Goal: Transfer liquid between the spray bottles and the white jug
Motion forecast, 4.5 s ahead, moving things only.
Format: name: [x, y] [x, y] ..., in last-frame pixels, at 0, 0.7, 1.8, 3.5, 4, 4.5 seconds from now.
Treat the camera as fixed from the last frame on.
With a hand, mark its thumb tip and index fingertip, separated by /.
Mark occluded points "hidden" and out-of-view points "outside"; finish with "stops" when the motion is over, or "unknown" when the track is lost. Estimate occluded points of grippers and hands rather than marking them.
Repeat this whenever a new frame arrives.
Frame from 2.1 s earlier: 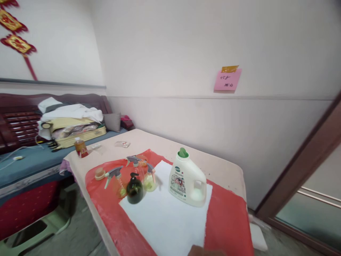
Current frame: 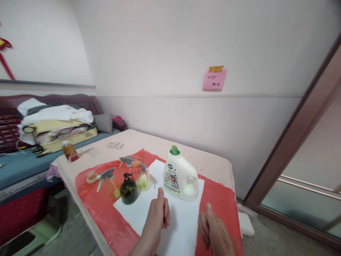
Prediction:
dark green round bottle: [129, 191] [136, 194] [168, 220] [167, 217] stops
black pump head with tube: [127, 176] [133, 181] [146, 192] [132, 195] [136, 194] [136, 194]
left hand: [160, 189]/[166, 216] [134, 181]/[137, 180] [152, 181]/[155, 196] [135, 184]/[135, 185] unknown
right hand: [204, 203]/[208, 235] [196, 206]/[201, 234] [188, 207]/[177, 204] [169, 233]/[174, 203] [182, 206]/[188, 196] [180, 167]/[181, 166]

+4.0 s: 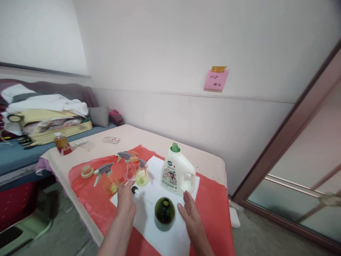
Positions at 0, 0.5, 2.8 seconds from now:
white jug with green spout: [177, 172] [177, 172] [234, 215]
right hand: [181, 202]/[186, 192] [180, 164]/[180, 164] [206, 217]/[209, 199]

